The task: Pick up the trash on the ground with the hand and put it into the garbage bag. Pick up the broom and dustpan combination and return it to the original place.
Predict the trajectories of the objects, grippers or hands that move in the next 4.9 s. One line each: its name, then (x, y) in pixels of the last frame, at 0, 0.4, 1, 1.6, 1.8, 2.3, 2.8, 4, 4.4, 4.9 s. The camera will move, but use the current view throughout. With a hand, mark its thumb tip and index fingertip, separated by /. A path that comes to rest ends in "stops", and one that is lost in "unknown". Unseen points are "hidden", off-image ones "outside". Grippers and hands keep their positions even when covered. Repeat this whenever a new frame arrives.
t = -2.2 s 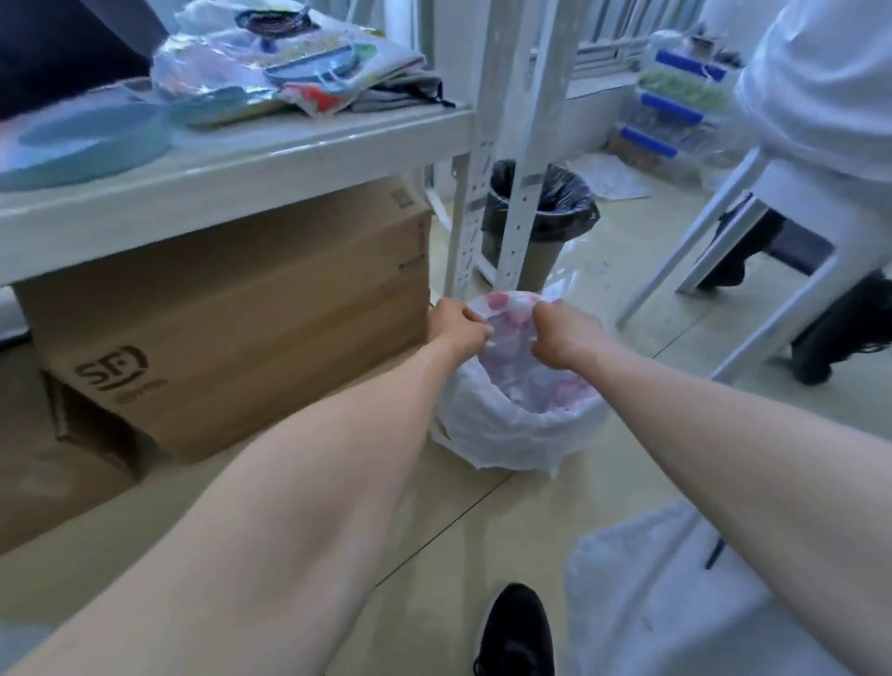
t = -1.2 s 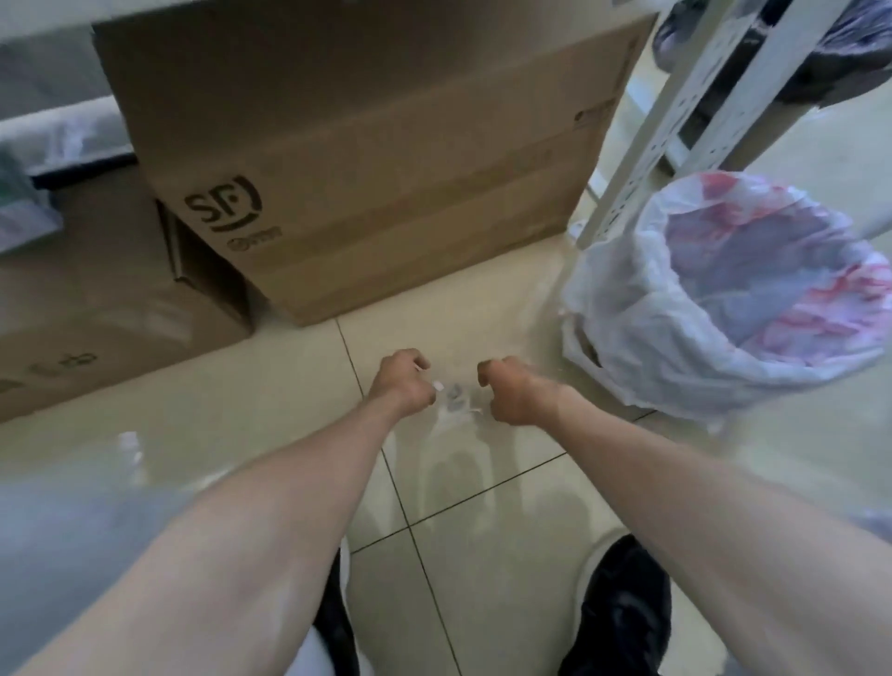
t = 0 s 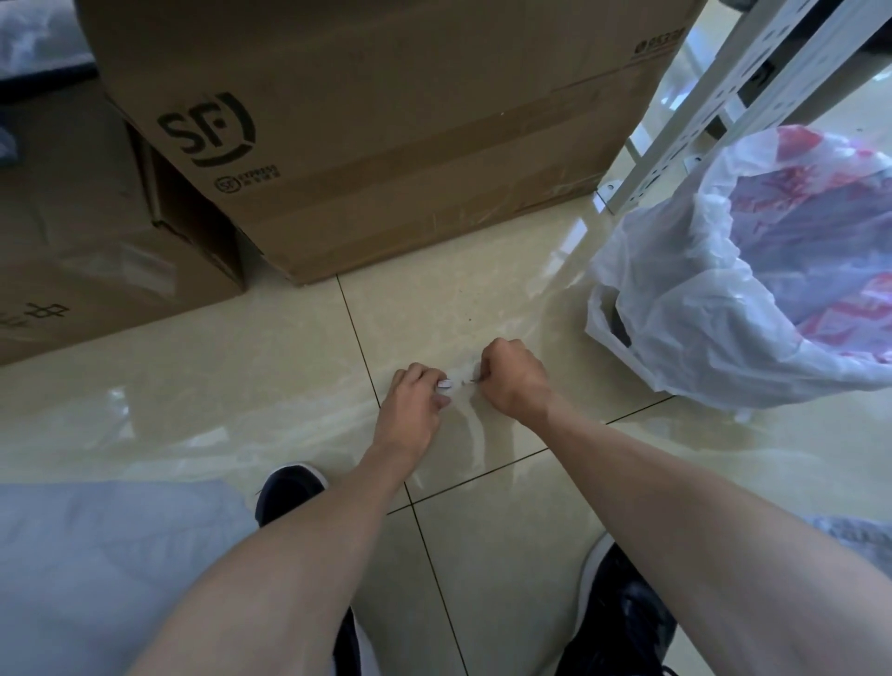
thin dark sliver of trash: (470, 381) (480, 383) (492, 381) (518, 372) (534, 340) hidden hidden hidden hidden hidden
left hand: (438, 391)/(442, 374) (442, 386)/(443, 389) (456, 383)/(461, 390) (428, 367)/(436, 354) (445, 315)/(449, 314) (790, 224)/(787, 242) (795, 214)/(794, 215) (612, 33)/(565, 49) outside unknown
right hand: (486, 376)/(484, 368) (496, 380)/(488, 380) (508, 379)/(499, 381) (532, 370)/(523, 371) (548, 337)/(546, 335) outside outside outside outside unknown

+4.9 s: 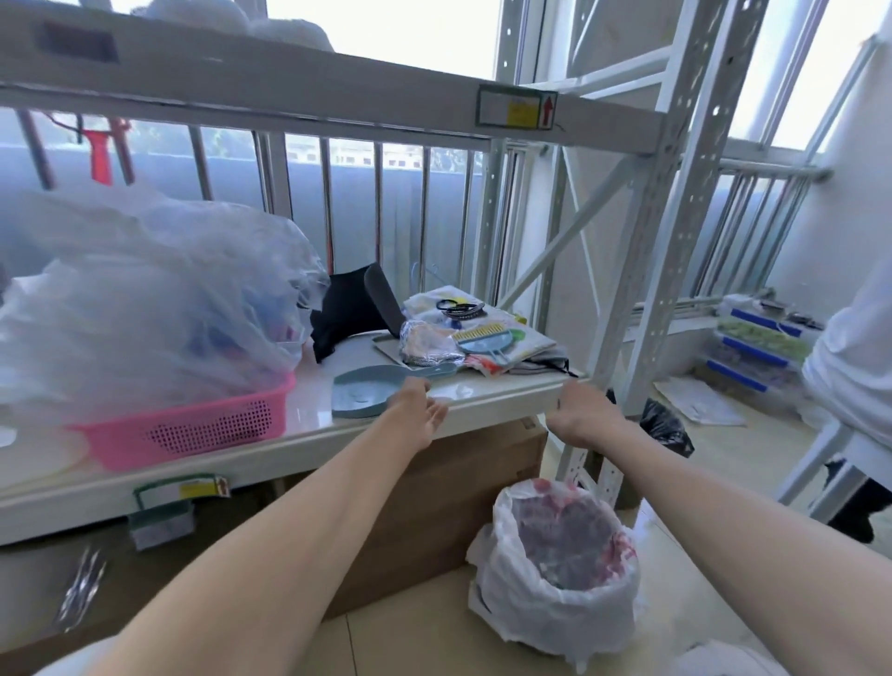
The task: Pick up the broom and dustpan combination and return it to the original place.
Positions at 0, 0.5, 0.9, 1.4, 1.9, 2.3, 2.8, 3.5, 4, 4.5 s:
small blue dustpan: (371, 389) (371, 389) (369, 385) (367, 385) (376, 391) (374, 402) (403, 375) (460, 396) (469, 395) (493, 394)
blue hand brush with yellow bristles: (486, 339) (486, 339) (482, 341) (483, 345) (499, 361) (513, 378) (524, 401) (483, 399) (494, 387) (518, 389)
left hand: (431, 388)/(428, 394) (427, 374)/(432, 380) (429, 373)/(433, 371) (418, 375)/(428, 368) (426, 387)/(442, 377) (419, 406)/(433, 401) (439, 425)/(448, 424) (490, 473)/(498, 464) (494, 492)/(504, 476) (514, 492)/(516, 473)
right hand: (555, 415)/(565, 414) (504, 353)/(510, 355) (487, 354)/(502, 339) (487, 360)/(500, 346) (525, 372)/(528, 360) (536, 409)/(538, 403) (549, 454)/(548, 458) (492, 472)/(496, 469) (499, 476)/(498, 468) (519, 488)/(516, 476)

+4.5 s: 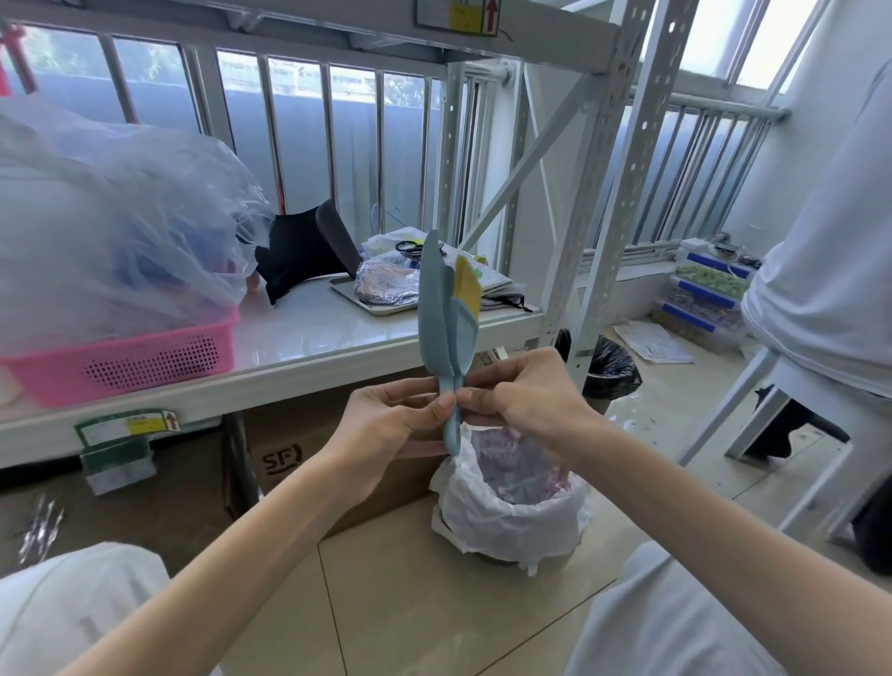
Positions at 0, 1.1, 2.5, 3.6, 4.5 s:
small blue dustpan: (439, 318) (428, 318) (359, 366) (331, 333) (324, 317)
blue hand brush with yellow bristles: (464, 314) (432, 315) (366, 365) (348, 332) (336, 313)
left hand: (453, 402)/(458, 388) (449, 388)/(460, 380) (328, 364)/(342, 371) (348, 337)/(330, 299) (337, 318)/(314, 293)
right hand: (458, 400)/(457, 390) (447, 368)/(459, 364) (449, 402)/(453, 379) (377, 321)/(377, 303) (386, 326)/(367, 297)

